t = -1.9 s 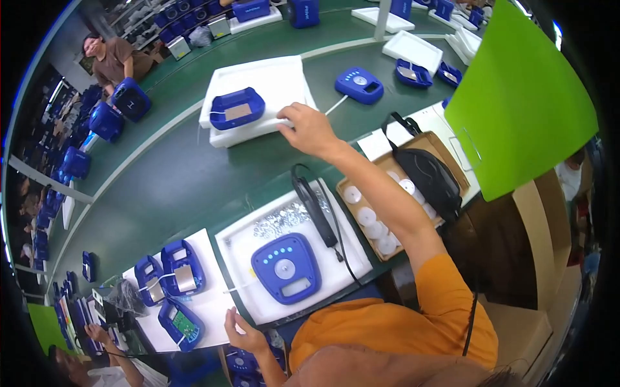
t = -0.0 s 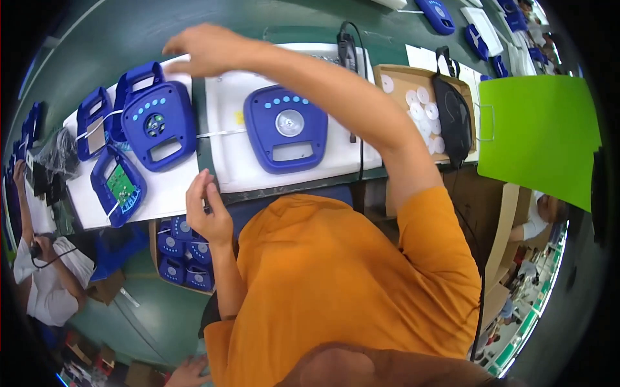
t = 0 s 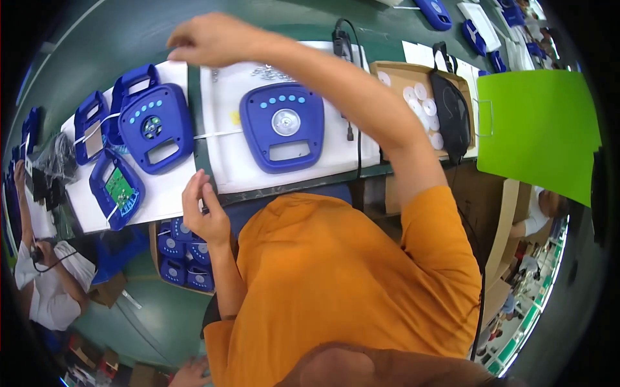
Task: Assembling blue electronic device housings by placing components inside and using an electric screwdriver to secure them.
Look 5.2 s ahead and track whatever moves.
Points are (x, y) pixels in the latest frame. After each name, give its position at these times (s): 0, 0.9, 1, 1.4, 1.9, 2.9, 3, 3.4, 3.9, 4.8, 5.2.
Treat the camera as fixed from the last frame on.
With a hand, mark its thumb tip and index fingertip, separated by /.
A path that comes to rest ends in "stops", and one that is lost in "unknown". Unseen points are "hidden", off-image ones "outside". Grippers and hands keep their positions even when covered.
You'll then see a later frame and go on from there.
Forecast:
black electric screwdriver: (344, 56) (344, 56) (344, 56) (344, 56) (344, 56) (344, 56) (344, 56) (344, 56) (344, 56) (344, 56) (344, 73)
left hand: (205, 185)/(199, 172) (206, 157)/(203, 140) (205, 160)/(202, 144) (204, 163)/(201, 147) (232, 155)/(232, 138) (282, 161)/(272, 132) (290, 167)/(280, 140) (282, 159)/(272, 136) (281, 157)/(272, 135) (282, 154)/(276, 136) (285, 146)/(276, 131)
right hand: (165, 68)/(176, 48) (396, 93)/(395, 91) (380, 89)/(380, 86) (355, 87)/(357, 84) (346, 109)/(348, 105) (293, 164)/(296, 139) (292, 158)/(296, 133) (290, 178)/(292, 150) (287, 171)/(292, 146) (295, 155)/(295, 137) (331, 76)/(361, 63)

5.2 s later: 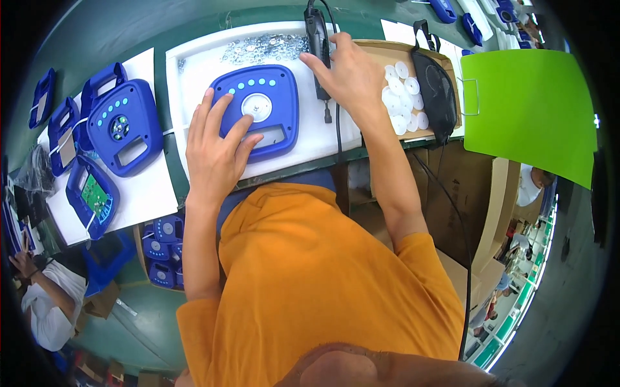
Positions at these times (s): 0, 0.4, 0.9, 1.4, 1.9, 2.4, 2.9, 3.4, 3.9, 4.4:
blue plastic device housing: (255, 110) (257, 109) (261, 107) (264, 108) (265, 108) (263, 109) (251, 110) (241, 84) outside outside
blue plastic device housing: (42, 98) (42, 98) (42, 98) (42, 98) (42, 98) (42, 98) (42, 98) (42, 98) (42, 98) (60, 71)
black electric screwdriver: (319, 51) (366, 48) (362, 63) (285, 65) (269, 58) (274, 54) (411, 42) (373, 43) (379, 53) (379, 53)
left hand: (259, 133)/(248, 118) (260, 130)/(249, 115) (262, 131)/(252, 116) (264, 131)/(254, 118) (262, 128)/(254, 116) (259, 129)/(253, 117) (250, 145)/(244, 132) (240, 135)/(229, 121) (172, 14)/(174, 5) (71, 94)/(65, 91)
right hand: (305, 56)/(337, 42) (356, 40)/(360, 36) (333, 49)/(348, 28) (239, 84)/(257, 59) (214, 94)/(233, 71) (221, 95)/(237, 69) (405, 22)/(408, 28) (361, 45)/(377, 46) (286, 112)/(289, 101) (276, 129)/(274, 115)

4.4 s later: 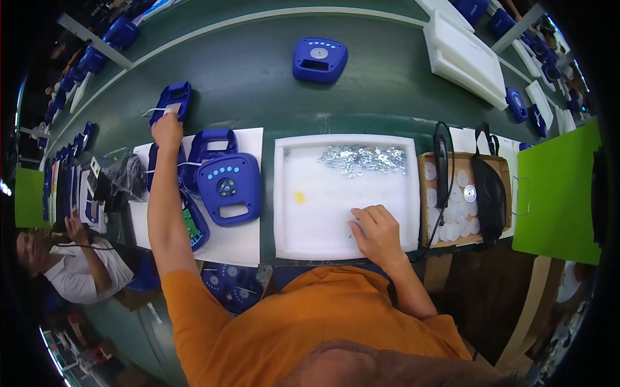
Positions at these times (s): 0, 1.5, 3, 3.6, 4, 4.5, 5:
blue plastic device housing: (171, 104) (341, 206) stops
left hand: (177, 126)/(171, 120) (290, 222)/(290, 219) (263, 214)/(264, 210) (283, 159)/(283, 156) (273, 155)/(278, 153) (321, 156)/(323, 149) (326, 158)/(329, 153)
right hand: (352, 223)/(353, 212) (387, 195)/(398, 197) (388, 150)/(388, 146) (390, 152)/(396, 149) (390, 151)/(392, 150) (399, 154)/(401, 154) (407, 195)/(409, 193)

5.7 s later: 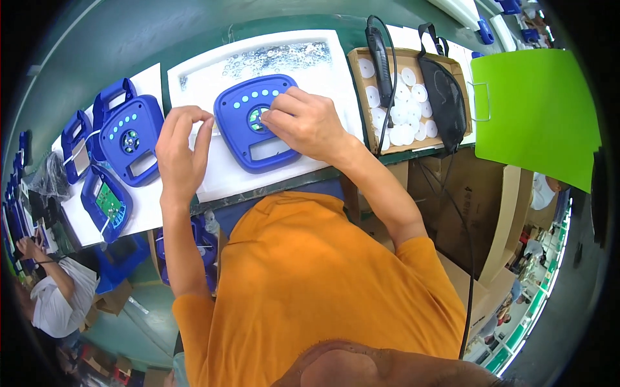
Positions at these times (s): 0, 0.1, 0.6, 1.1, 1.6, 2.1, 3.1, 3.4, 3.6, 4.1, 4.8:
blue plastic device housing: (259, 122) (259, 122) (259, 122) (259, 122) (261, 120) (293, 68) (259, 124) stops
left hand: (207, 121)/(205, 117) (209, 131)/(205, 127) (254, 121)/(254, 116) (223, 123)/(224, 119) (215, 163)/(216, 163) (187, 162)/(188, 158) (170, 169)/(169, 165) (211, 155)/(215, 154) (217, 157)/(223, 155) (221, 166)/(226, 165) (204, 163)/(207, 163)
right hand: (270, 121)/(273, 119) (271, 124)/(271, 120) (296, 120)/(299, 116) (281, 124)/(283, 118) (279, 170)/(279, 157) (359, 88)/(336, 83) (269, 174)/(271, 164) (268, 170)/(264, 161) (348, 92)/(349, 89) (401, 78)/(407, 71) (280, 134)/(277, 127)

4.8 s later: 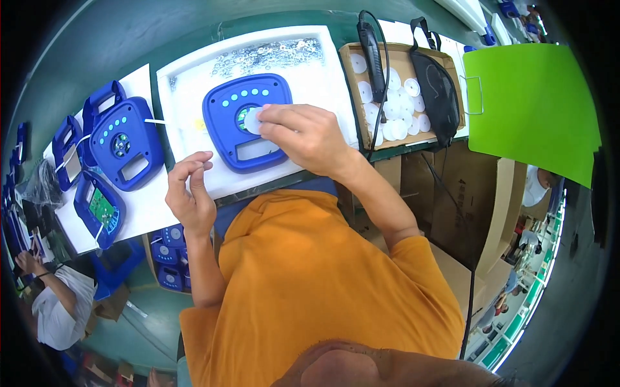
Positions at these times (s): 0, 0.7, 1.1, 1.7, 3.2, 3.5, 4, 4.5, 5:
left hand: (197, 164)/(199, 164) (177, 155)/(180, 152) (192, 138)/(192, 136) (235, 121)/(236, 115) (250, 149)/(242, 130) (245, 147)/(243, 128) (243, 148)/(241, 130) (245, 147)/(244, 130) (250, 145)/(243, 131)
right hand: (272, 132)/(269, 126) (295, 80)/(295, 77) (280, 86)/(282, 84) (272, 114)/(270, 108) (268, 148)/(260, 124) (260, 168)/(261, 139) (258, 171)/(260, 140) (258, 169)/(260, 139) (362, 62)/(378, 53)

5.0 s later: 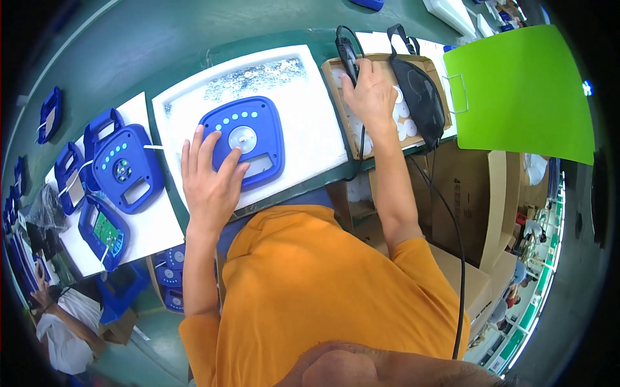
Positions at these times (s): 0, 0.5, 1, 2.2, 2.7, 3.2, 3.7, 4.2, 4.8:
blue plastic device housing: (242, 142) (242, 141) (244, 141) (241, 142) (241, 142) (243, 140) (232, 159) (245, 237) outside
black electric screwdriver: (351, 68) (406, 67) (347, 90) (251, 94) (251, 94) (387, 50) (367, 61) (352, 71) (352, 71)
white plastic disc: (242, 139) (245, 135) (246, 134) (244, 134) (245, 135) (244, 135) (228, 154) (239, 233) outside
left hand: (243, 164)/(237, 151) (250, 163)/(239, 149) (251, 160)/(241, 148) (250, 158)/(243, 146) (248, 159)/(242, 146) (246, 180)/(237, 168) (248, 213)/(231, 204) (266, 279)/(251, 275) (231, 24)/(221, 13)
right hand: (344, 75)/(358, 65) (397, 56)/(410, 60) (337, 71)/(333, 53) (207, 121)/(223, 105) (207, 131)/(216, 98) (378, 36)/(382, 38) (331, 73)/(326, 62) (264, 136)/(265, 134) (292, 155)/(291, 148)

